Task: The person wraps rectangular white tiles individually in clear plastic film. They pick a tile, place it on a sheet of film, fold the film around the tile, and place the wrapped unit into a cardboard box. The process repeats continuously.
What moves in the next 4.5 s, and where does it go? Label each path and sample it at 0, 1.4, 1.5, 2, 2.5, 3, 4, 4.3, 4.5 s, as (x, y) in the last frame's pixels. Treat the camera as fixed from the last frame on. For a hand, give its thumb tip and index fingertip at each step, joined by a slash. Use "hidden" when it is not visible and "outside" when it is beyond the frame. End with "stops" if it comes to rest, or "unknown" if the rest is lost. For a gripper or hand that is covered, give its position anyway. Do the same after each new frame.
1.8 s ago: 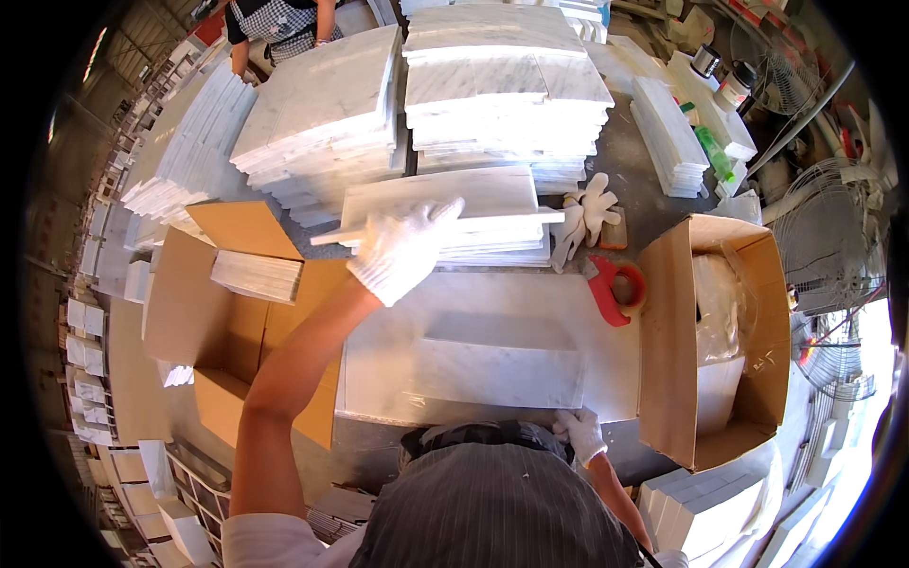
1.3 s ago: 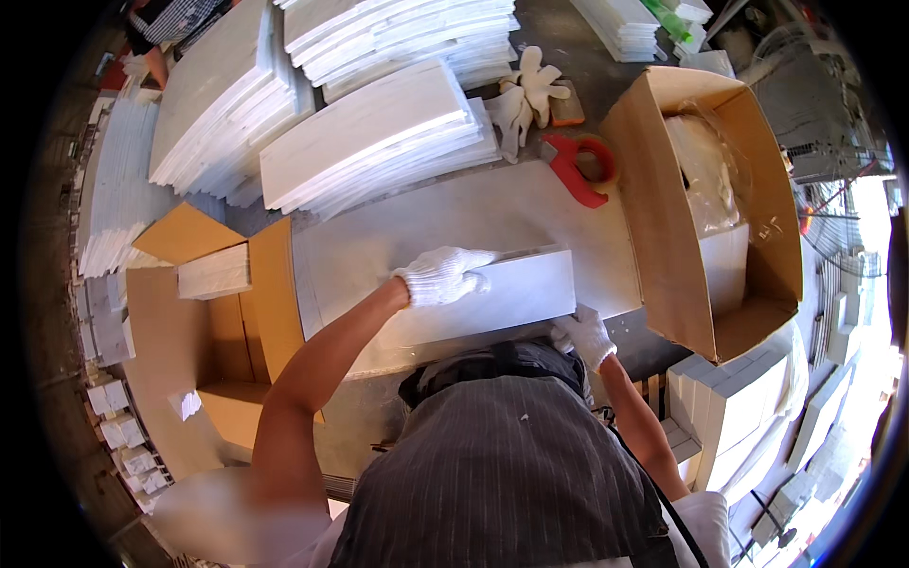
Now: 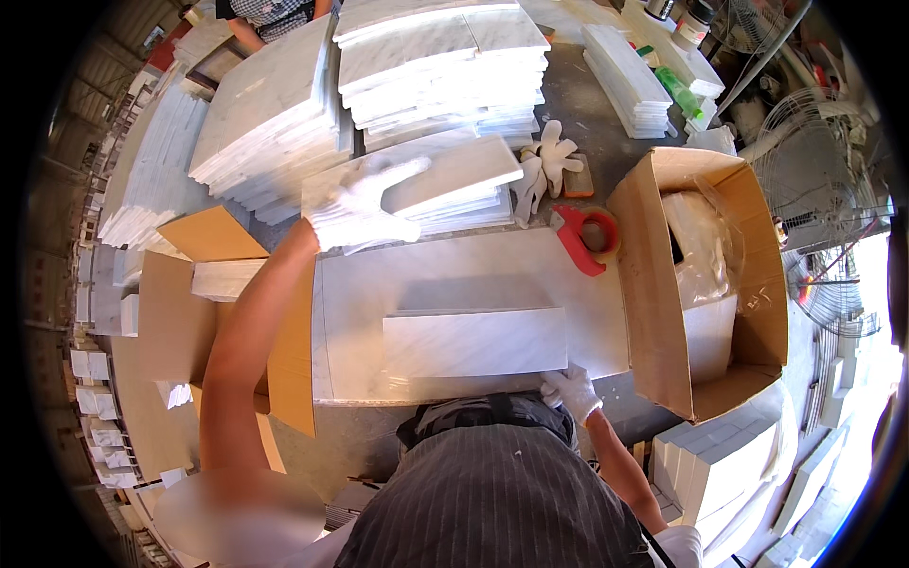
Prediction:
white marble tile: (415, 182) (474, 340) (474, 340) (481, 333) stops
clear plastic film sheet: (476, 369) (479, 370) (479, 370) (487, 371) (475, 380) (468, 363) (467, 352) (473, 346) (476, 343)
left hand: (411, 237)/(421, 167) (481, 378)/(504, 318) (481, 376)/(504, 317) (452, 356)/(415, 289) (407, 379)/(391, 358) (387, 370)/(361, 341) (410, 366)/(404, 336) (457, 364)/(458, 338) (456, 342)/(456, 311)
right hand: (547, 368)/(547, 372) (546, 367)/(544, 373) (546, 368)/(544, 374) (551, 378)/(550, 381) (562, 372)/(561, 372) (574, 336)/(570, 313) (528, 339)/(518, 314) (527, 331)/(518, 310) (488, 367)/(475, 346)

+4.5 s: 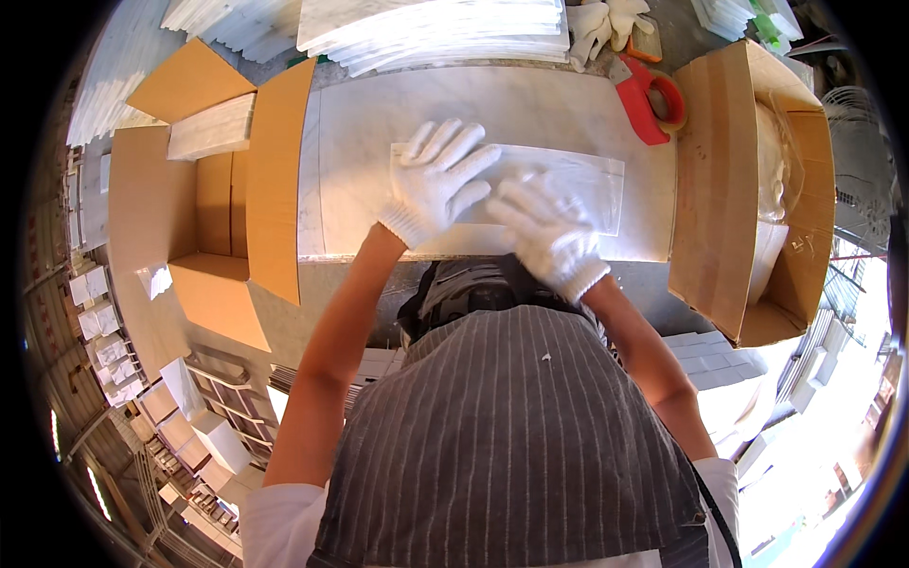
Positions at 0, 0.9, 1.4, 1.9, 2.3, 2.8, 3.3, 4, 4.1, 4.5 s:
film-wrapped bundle of white tiles: (506, 193) (514, 202) (506, 233) (512, 220) (492, 206) (496, 176) stops
left hand: (483, 187)/(489, 149) (431, 173)/(426, 171) (403, 241)/(404, 237) (405, 234)/(424, 235) (396, 198)/(425, 220) (395, 191)/(392, 181) (396, 174)/(382, 153) (440, 228)/(414, 155) (437, 224)/(413, 153) (432, 224)/(413, 159)
right hand: (519, 223)/(507, 194) (604, 152)/(608, 143) (588, 152)/(585, 141) (588, 162)/(590, 160) (584, 142)/(568, 161) (608, 128)/(603, 146) (606, 121)/(604, 99) (596, 190)/(564, 111) (596, 188)/(567, 113) (594, 182)/(565, 119)

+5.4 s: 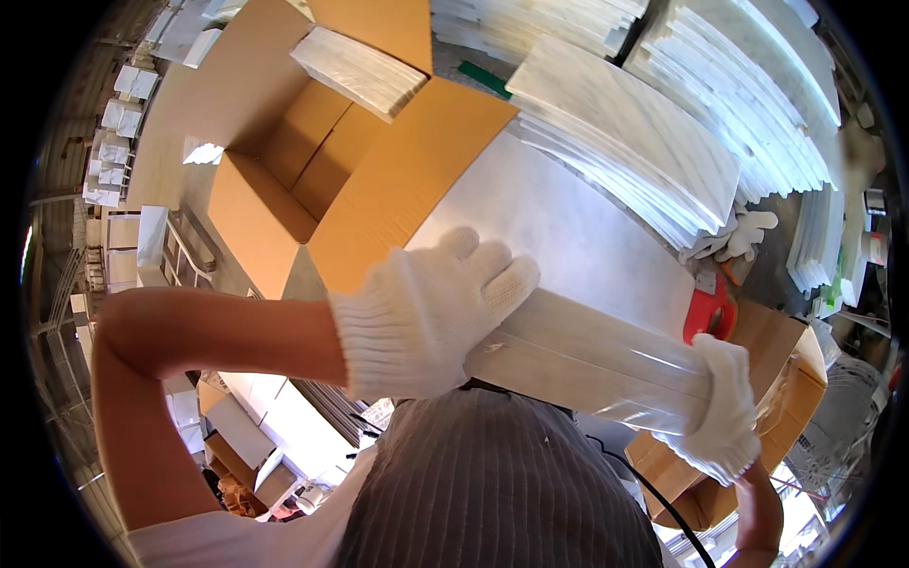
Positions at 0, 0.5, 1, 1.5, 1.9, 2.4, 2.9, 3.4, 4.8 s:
film-wrapped bundle of white tiles: (575, 355) (272, 179) (275, 116) (320, 94) (328, 89) (334, 84) stops
clear plastic film sheet: hidden hidden hidden hidden hidden hidden hidden (773, 446) (832, 305)
left hand: (474, 348)/(521, 270) (220, 216)/(224, 133) (229, 127)/(250, 84) (289, 92)/(314, 60) (318, 106)/(333, 52) (371, 148)/(394, 104) (402, 282)/(394, 268) (603, 404)/(615, 392) (687, 316)/(693, 209)
right hand: (657, 413)/(693, 339) (465, 236)/(407, 84) (337, 167)/(347, 92) (368, 161)/(381, 97) (366, 147)/(373, 101) (400, 177)/(421, 134) (576, 307)/(605, 283) (728, 474)/(725, 466) (856, 327)/(847, 305)

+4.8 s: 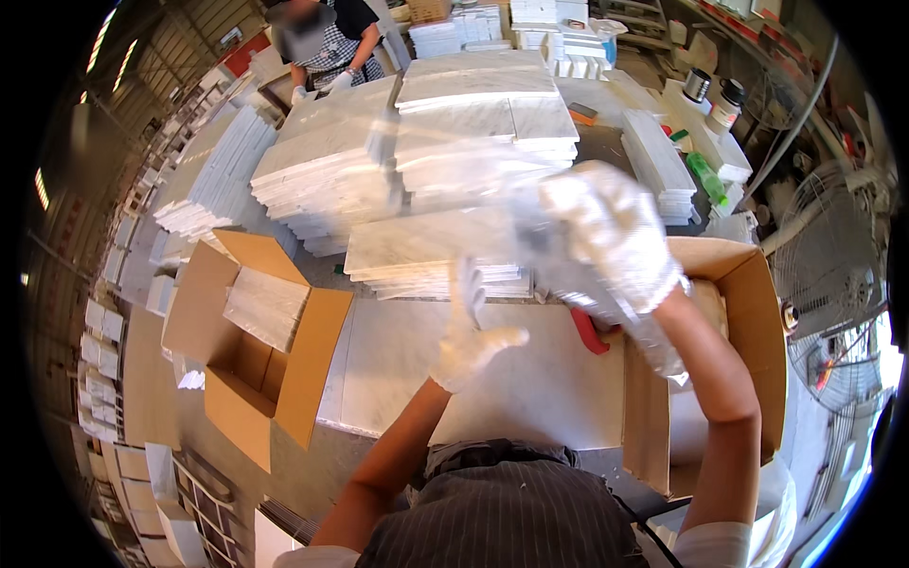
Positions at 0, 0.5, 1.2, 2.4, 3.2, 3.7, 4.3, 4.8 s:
clear plastic film sheet: (525, 220) (446, 375) (457, 397) (463, 403) (479, 411) (481, 402) (473, 400) (445, 400)
left hand: (521, 328)/(471, 265) (426, 359)/(438, 355) (448, 366)/(454, 369) (516, 404)/(523, 370) (529, 374)/(523, 353) (541, 387)/(540, 354) (538, 400)/(540, 370) (524, 377)/(533, 354)
right hand: (562, 202)/(556, 202) (477, 298)/(476, 302) (498, 414)/(508, 397) (567, 467)/(560, 468) (528, 508)/(533, 515) (497, 462)/(520, 463) (485, 439)/(490, 449) (469, 468)/(459, 449)

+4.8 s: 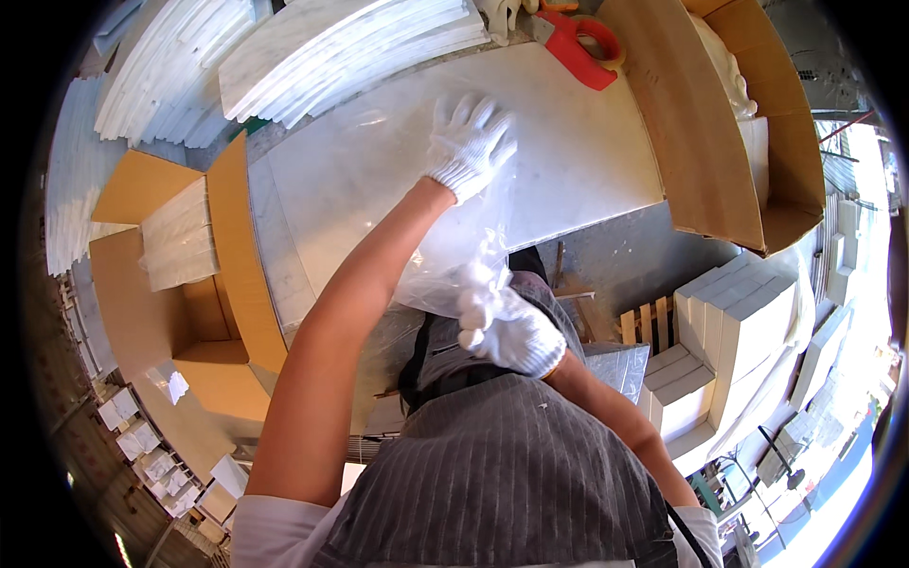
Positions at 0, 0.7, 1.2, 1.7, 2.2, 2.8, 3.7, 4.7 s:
clear plastic film sheet: (426, 213) (482, 176) (468, 167) (456, 171) (465, 159) (438, 140) (414, 147) (433, 141)
left hand: (510, 147)/(510, 116) (565, 220)/(575, 182) (438, 243)/(409, 214) (401, 261)/(388, 256) (472, 244)/(457, 206) (395, 211)/(374, 188) (159, 15)/(155, 28) (172, 65)/(156, 23)
right hand: (501, 288)/(476, 269) (589, 277)/(600, 267) (534, 180)/(537, 151) (521, 199)/(523, 161) (525, 193)/(526, 158) (534, 154)/(538, 123) (545, 161)/(548, 135) (542, 158)/(546, 131)

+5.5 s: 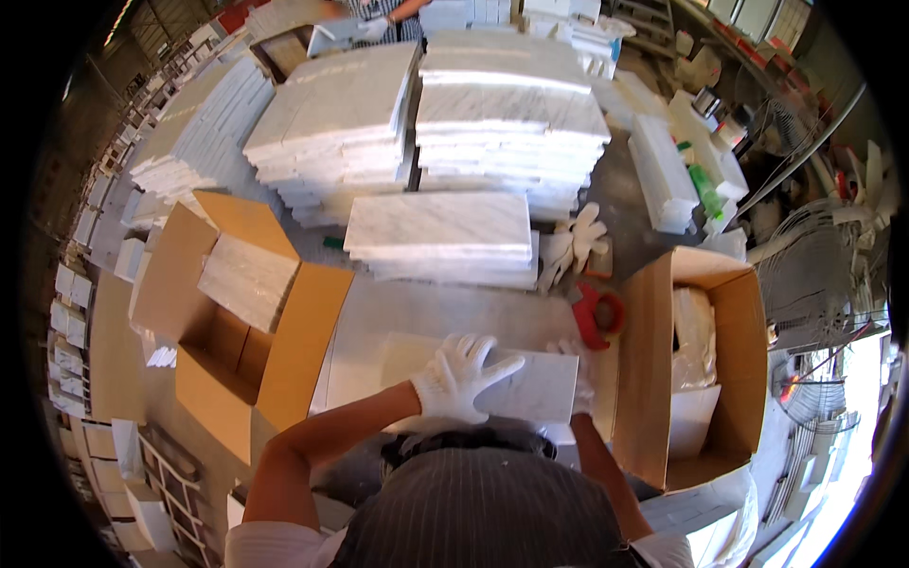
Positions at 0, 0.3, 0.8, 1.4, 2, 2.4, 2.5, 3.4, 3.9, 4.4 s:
clear plastic film sheet: (483, 334) (476, 354) (482, 357) (475, 355) (481, 354) (470, 348) (472, 345) (471, 405) stops
white marble tile: (480, 381) (469, 393) stops
left hand: (483, 411)/(516, 359) (478, 419)/(504, 375) (475, 422)/(507, 377) (479, 425)/(507, 381) (461, 384)/(459, 336) (417, 337)/(409, 325) (411, 344)/(409, 333) (471, 398)/(480, 383) (503, 439)/(515, 426) (403, 392)/(386, 382)
right hand: (548, 368)/(552, 345) (557, 366)/(556, 345) (559, 365)/(556, 346) (557, 366)/(556, 346) (546, 357)/(569, 325) (548, 345)/(556, 338) (552, 349)/(555, 341) (557, 424)/(546, 416) (521, 393)/(535, 368) (549, 400)/(559, 396)

